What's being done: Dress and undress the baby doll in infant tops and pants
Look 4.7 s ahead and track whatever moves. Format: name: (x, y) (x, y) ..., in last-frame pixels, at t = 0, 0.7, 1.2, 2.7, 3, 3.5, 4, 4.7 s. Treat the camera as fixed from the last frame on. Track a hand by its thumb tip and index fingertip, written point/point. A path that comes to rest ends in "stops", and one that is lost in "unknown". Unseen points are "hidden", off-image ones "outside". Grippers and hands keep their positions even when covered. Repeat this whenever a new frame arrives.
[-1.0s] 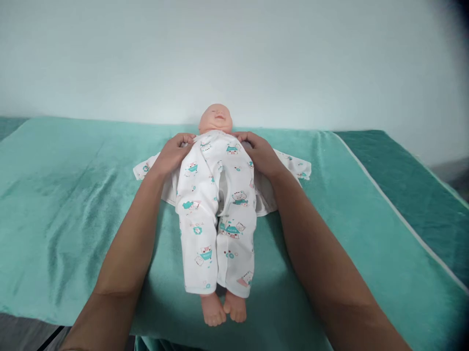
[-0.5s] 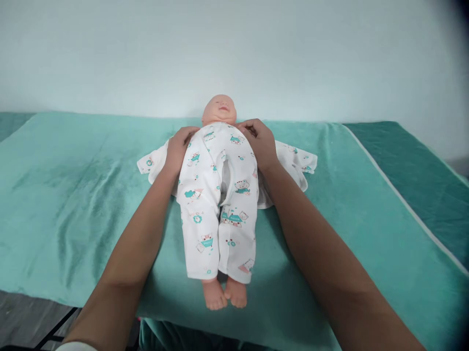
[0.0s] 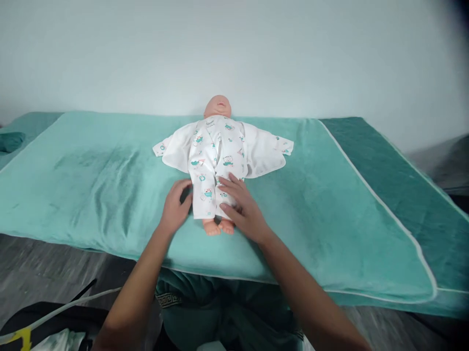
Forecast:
left hand: (193, 192)/(195, 181) (194, 218)/(193, 216) (192, 227)/(190, 225) (178, 211)/(179, 220) (178, 209)/(179, 218) (198, 197)/(192, 192) (186, 203)/(191, 200) (210, 235)/(216, 231)
right hand: (219, 202)/(214, 188) (204, 219)/(208, 217) (199, 221)/(204, 217) (253, 235)/(249, 237) (247, 238)/(249, 245) (220, 179)/(218, 163) (227, 179)/(226, 163) (248, 164)/(249, 154)

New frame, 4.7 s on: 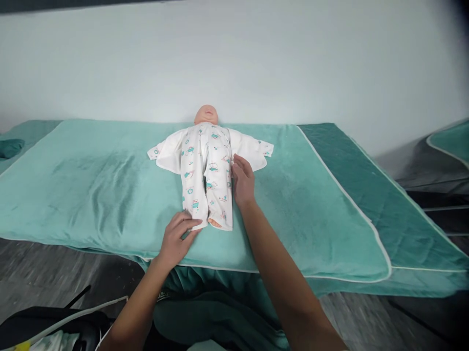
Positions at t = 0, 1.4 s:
left hand: (199, 228)/(204, 222) (197, 128)/(194, 131)
right hand: (233, 164)/(234, 156) (213, 127)/(215, 128)

